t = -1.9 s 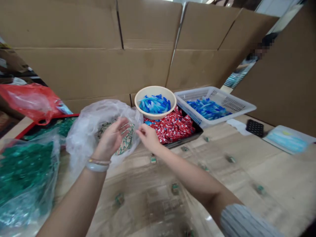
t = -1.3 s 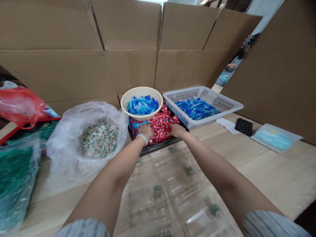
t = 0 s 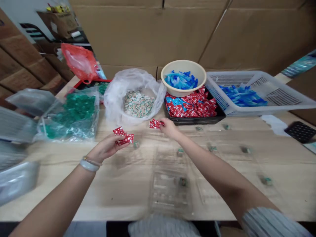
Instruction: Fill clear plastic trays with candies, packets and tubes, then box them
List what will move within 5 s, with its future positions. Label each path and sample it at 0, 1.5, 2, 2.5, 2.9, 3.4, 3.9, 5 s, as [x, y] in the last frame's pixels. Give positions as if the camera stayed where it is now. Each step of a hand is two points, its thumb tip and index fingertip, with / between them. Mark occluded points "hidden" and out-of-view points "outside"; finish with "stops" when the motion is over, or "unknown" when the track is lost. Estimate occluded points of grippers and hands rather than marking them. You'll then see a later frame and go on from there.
red patterned packet: [119, 132] [122, 146] stops
red patterned packet: [127, 139] [168, 161] [165, 150] stops
red patterned packet: hidden hidden hidden hidden [201, 131] [188, 128] stops
red patterned packet: hidden hidden hidden hidden hidden [190, 114] [202, 149] hidden
red patterned packet: hidden hidden hidden hidden hidden hidden [232, 189] [212, 186]
left hand: [127, 137]/[127, 134] [167, 164]/[168, 161] [170, 147]/[174, 140] [185, 111]/[184, 108] [184, 102]/[180, 100] [201, 111]/[199, 110] [205, 151]/[207, 148] [238, 147]/[239, 151]
right hand: [161, 127]/[158, 125] [172, 161]/[171, 163] [193, 119]/[192, 119] [195, 102]/[192, 100] [207, 130]/[208, 123] [205, 112]/[205, 114] [256, 191]/[253, 191] [267, 151]/[259, 153]

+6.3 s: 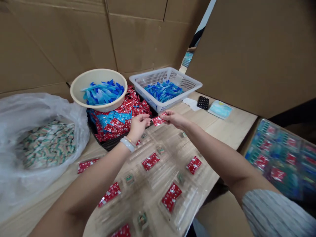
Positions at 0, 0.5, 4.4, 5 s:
blue and teal tube: hidden hidden [157, 77] [129, 107]
blue and teal tube: hidden hidden [155, 91] [119, 133]
left hand: [147, 117]/[148, 114] [143, 116]/[143, 114] [156, 81]/[158, 78] [132, 118]/[129, 116]

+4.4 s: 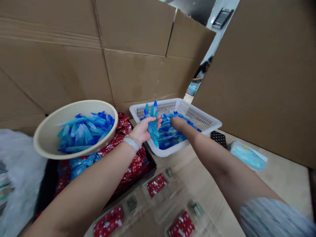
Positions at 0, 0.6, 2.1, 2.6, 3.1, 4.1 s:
blue and teal tube: hidden hidden [108, 236] outside stops
blue and teal tube: hidden hidden [177, 194] [171, 199] stops
blue and teal tube: [155, 115] [92, 186] outside outside outside hidden
blue and teal tube: [152, 132] outside outside hidden outside outside
blue and teal tube: hidden [133, 136] [145, 219] outside outside outside
left hand: [155, 119]/[158, 116] [82, 232]/[85, 213] outside outside unknown

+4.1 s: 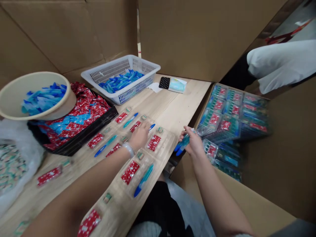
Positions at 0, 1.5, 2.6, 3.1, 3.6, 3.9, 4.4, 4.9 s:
blue and teal tube: [150, 128] [147, 133] stops
blue and teal tube: [181, 143] [128, 158] stops
blue and teal tube: [183, 148] [173, 148] stops
blue and teal tube: hidden [52, 178] [68, 186] stops
blue and teal tube: hidden hidden hidden [106, 73] [54, 180] [54, 213] outside outside
blue and teal tube: hidden hidden hidden hidden [35, 173] [28, 213] outside outside
blue and teal tube: hidden hidden hidden [106, 63] [71, 150] [65, 177] [31, 224] [99, 198]
left hand: [149, 132]/[152, 125] [47, 186]/[58, 172] [52, 176]/[52, 160] [53, 118]/[60, 112] [45, 179]/[51, 179] unknown
right hand: [185, 127]/[185, 128] [119, 135]/[121, 133] unknown

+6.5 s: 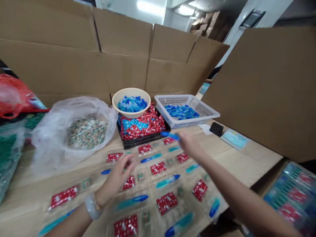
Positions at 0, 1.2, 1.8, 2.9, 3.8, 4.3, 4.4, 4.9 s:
left hand: [135, 163]/[137, 158] outside unknown

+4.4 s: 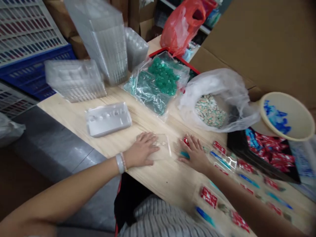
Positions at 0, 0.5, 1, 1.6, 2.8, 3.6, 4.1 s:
short stack of clear plastic trays: [109, 119] [109, 119] [109, 119] [109, 119] [111, 119] [107, 113] [106, 113]
clear plastic tray: [156, 147] [157, 148] [148, 142] [163, 142] [143, 133] [143, 133] hidden
clear plastic tray: hidden hidden hidden hidden hidden [136, 155] [136, 145]
left hand: [155, 168]/[161, 149] [152, 161]/[156, 147] [152, 155]/[153, 155] [159, 150]/[160, 147] [107, 129]/[112, 112] [110, 125]/[112, 109] [104, 122]/[109, 110]
right hand: [178, 157]/[180, 139] [186, 155]/[188, 139] [161, 159]/[159, 155] [190, 184]/[189, 182] [117, 127]/[117, 126] [141, 168]/[142, 169] [139, 145]/[141, 142]

